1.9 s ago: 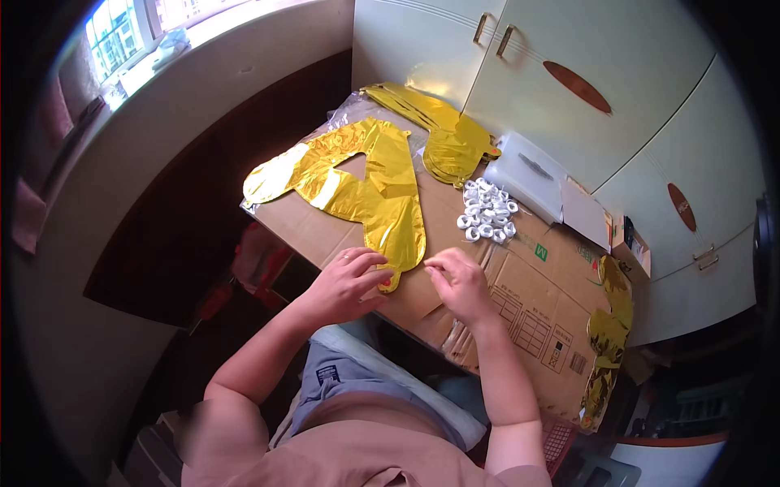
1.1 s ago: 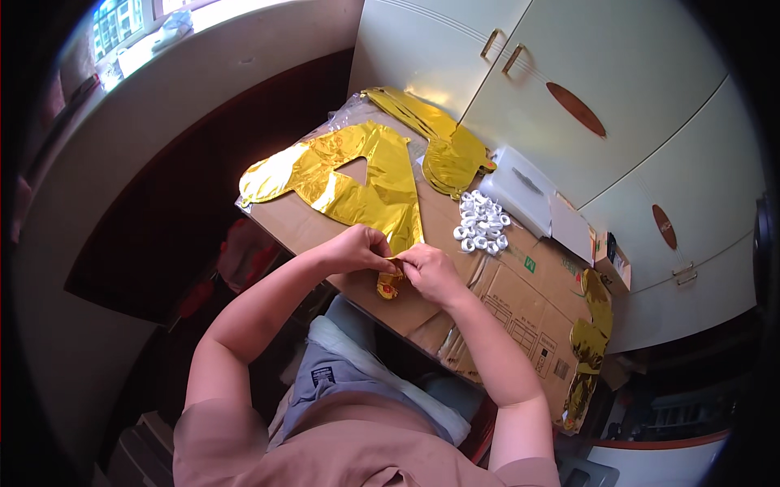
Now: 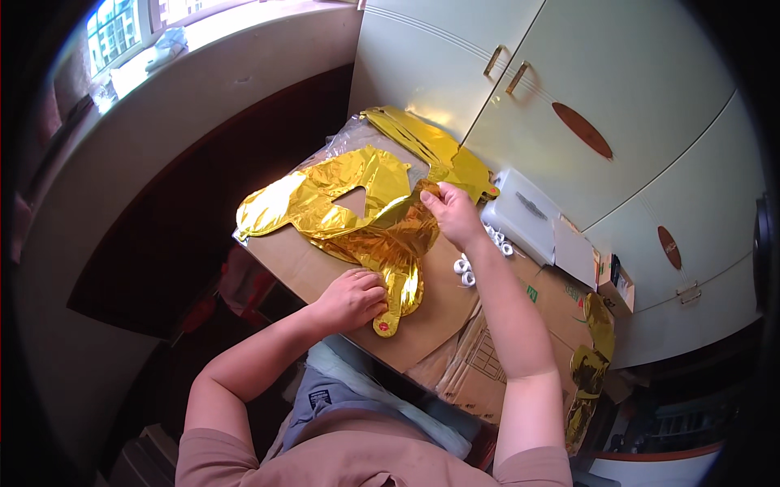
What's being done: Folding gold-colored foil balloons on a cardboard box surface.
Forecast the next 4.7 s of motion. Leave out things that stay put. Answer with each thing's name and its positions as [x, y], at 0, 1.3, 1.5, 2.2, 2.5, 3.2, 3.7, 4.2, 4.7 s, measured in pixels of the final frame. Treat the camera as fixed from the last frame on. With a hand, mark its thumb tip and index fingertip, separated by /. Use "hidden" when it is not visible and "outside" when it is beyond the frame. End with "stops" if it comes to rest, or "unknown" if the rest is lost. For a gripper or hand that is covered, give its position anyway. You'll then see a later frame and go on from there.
gold foil letter A balloon: [360, 213] [376, 103] [395, 96] [558, 114] [587, 313] [535, 386] [507, 356] [492, 345] [504, 354]
left hand: [382, 306]/[383, 298] [391, 251]/[393, 209] [357, 195]/[348, 172] [345, 164]/[358, 165] [479, 261]/[507, 296] [492, 409]/[504, 357] [455, 346]/[456, 307] [441, 335]/[456, 294] [436, 281]/[440, 259]
right hand: [421, 190]/[426, 199] outside outside [678, 99]/[671, 77] [564, 472]/[565, 468] [532, 415]/[539, 424] [568, 398]/[550, 401] [527, 363]/[543, 344] [548, 351]/[558, 336]

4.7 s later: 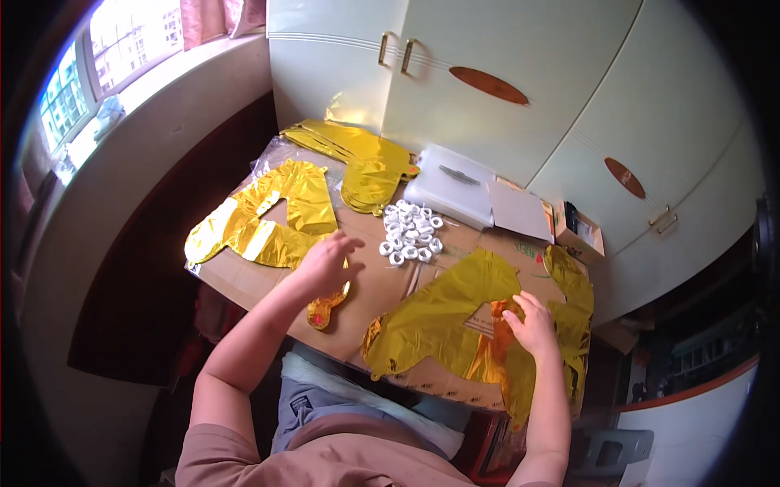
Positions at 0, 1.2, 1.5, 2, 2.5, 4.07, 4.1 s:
gold foil letter A balloon: [461, 326] [434, 303] stops
gold foil number balloon: [363, 156] [357, 150] [357, 148] [359, 151] [356, 150] [301, 99] [289, 92]
left hand: [360, 268]/[361, 246] [402, 168]/[398, 170] [399, 164]/[393, 162] [401, 180]/[408, 179] [403, 174]/[397, 171] [291, 68]/[293, 70] [272, 57]/[275, 59]
right hand: [507, 313]/[516, 296] [416, 172]/[412, 172] [414, 175]/[412, 174] [415, 171]/[411, 171] [411, 174]/[410, 171] [371, 190]/[381, 173] [369, 190]/[380, 173]

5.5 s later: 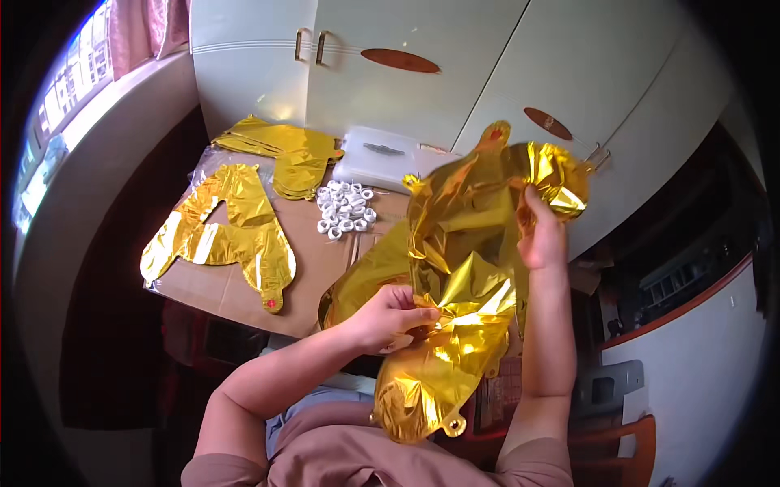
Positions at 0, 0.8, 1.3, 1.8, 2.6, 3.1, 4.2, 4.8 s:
gold foil number balloon: [463, 268] [438, 265] [445, 261] [454, 246] stops
gold foil character balloon: [519, 263] [519, 263] [519, 263] [519, 266] [520, 271] [519, 271] [518, 263] [536, 245]
left hand: [433, 313]/[435, 316] [410, 278]/[401, 250] [413, 292]/[414, 272] [446, 294]/[451, 277] [466, 314]/[473, 304] [478, 314]/[485, 304] [527, 303]/[525, 300] [545, 238]/[541, 240]
right hand: [529, 188]/[528, 181] [483, 228]/[486, 227] [497, 229]/[501, 226] [525, 345]/[531, 325] [539, 343]/[537, 339] [541, 331]/[545, 332] [533, 323]/[541, 313] [526, 316]/[530, 307]

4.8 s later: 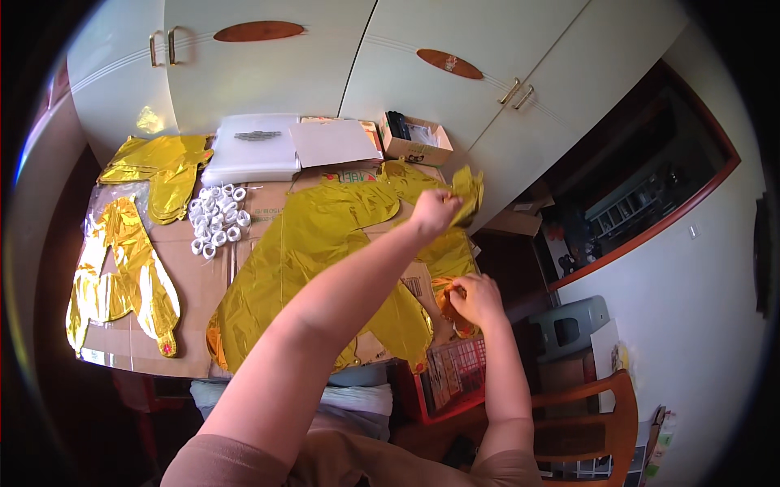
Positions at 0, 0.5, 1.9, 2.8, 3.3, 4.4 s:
gold foil character balloon: [453, 207] [448, 136] [233, 211] [90, 352] [307, 356] [300, 285]
left hand: [461, 198]/[458, 201] [446, 115]/[445, 121] [197, 167]/[209, 168] [149, 288]/[142, 239] [232, 446]/[260, 383] [318, 362]/[317, 373]
right hand: [455, 291]/[458, 278] [423, 223]/[432, 218] [425, 185]/[429, 180] [396, 367]/[326, 375] [383, 287]/[381, 295] [369, 201]/[374, 205]

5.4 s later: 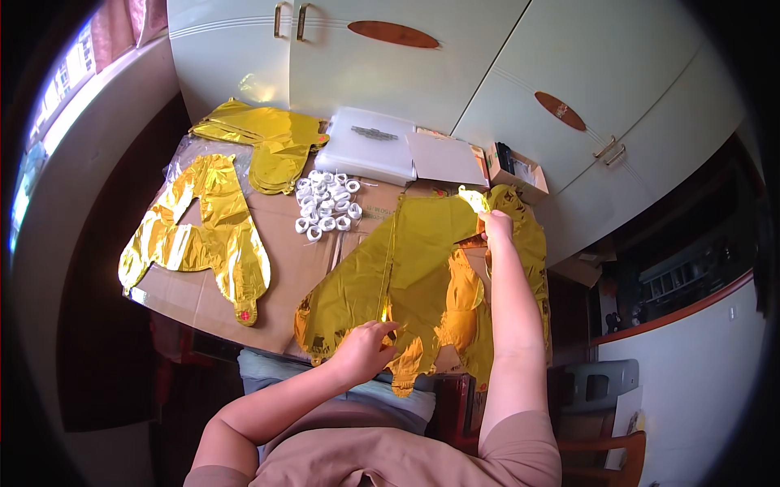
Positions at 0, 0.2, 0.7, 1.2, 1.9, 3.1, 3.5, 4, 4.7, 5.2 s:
gold foil letter A balloon: [356, 282] [356, 282] [356, 282] [356, 282] [376, 275] [415, 304] stops
gold foil character balloon: [427, 268] [424, 270] [423, 275] [420, 276] [418, 253] [438, 246] stops
left hand: [395, 350]/[394, 325] [388, 347]/[390, 323] [370, 351]/[360, 321] [317, 343]/[283, 291] [352, 338]/[346, 285] [390, 261]/[395, 240] [393, 258]/[401, 236] [394, 262]/[402, 238] [394, 266]/[404, 238] [394, 268]/[405, 237]
right hand: [478, 210]/[479, 214] [475, 214]/[477, 217] [474, 213]/[478, 219] [478, 212]/[481, 215] [425, 279]/[429, 271] [434, 316]/[443, 323] [433, 321]/[441, 328] [434, 326]/[442, 330] [424, 332]/[435, 315] [379, 367]/[378, 335]

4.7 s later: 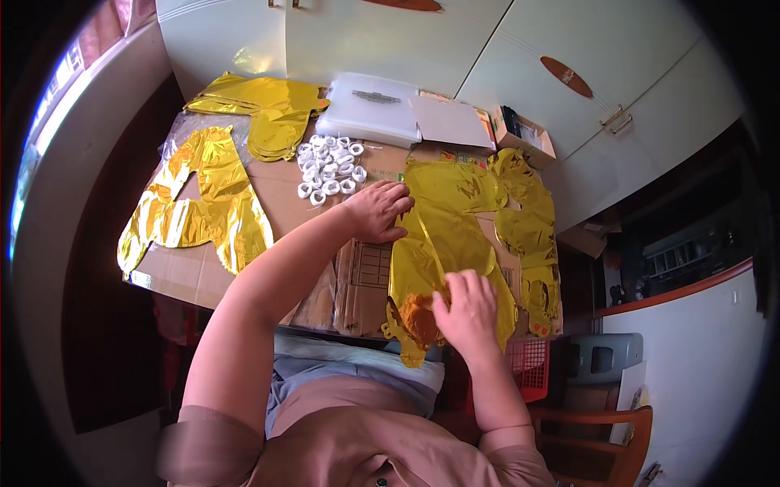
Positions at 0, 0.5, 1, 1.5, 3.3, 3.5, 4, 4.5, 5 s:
gold foil letter A balloon: [424, 268] [426, 267] [427, 258] [433, 253] [419, 266] [423, 266] [416, 268] [408, 269] [407, 269]
gold foil character balloon: [448, 213] [447, 212] [449, 210] [446, 209] [437, 204] [437, 203] [433, 199] [454, 188] [455, 189]
left hand: [402, 230]/[412, 201] [403, 232]/[413, 200] [403, 232]/[414, 199] [401, 233]/[412, 201] [389, 241]/[392, 216] [391, 240]/[394, 214] [393, 239]/[394, 218] [394, 243]/[396, 220] [394, 247]/[395, 222]
right hand: [436, 297]/[447, 280] [390, 335]/[388, 302] [424, 296]/[429, 276] [390, 294]/[395, 271] [461, 233]/[458, 230] [464, 220]/[465, 223] [451, 219]/[453, 222] [397, 194]/[393, 185] [395, 188]/[393, 178]

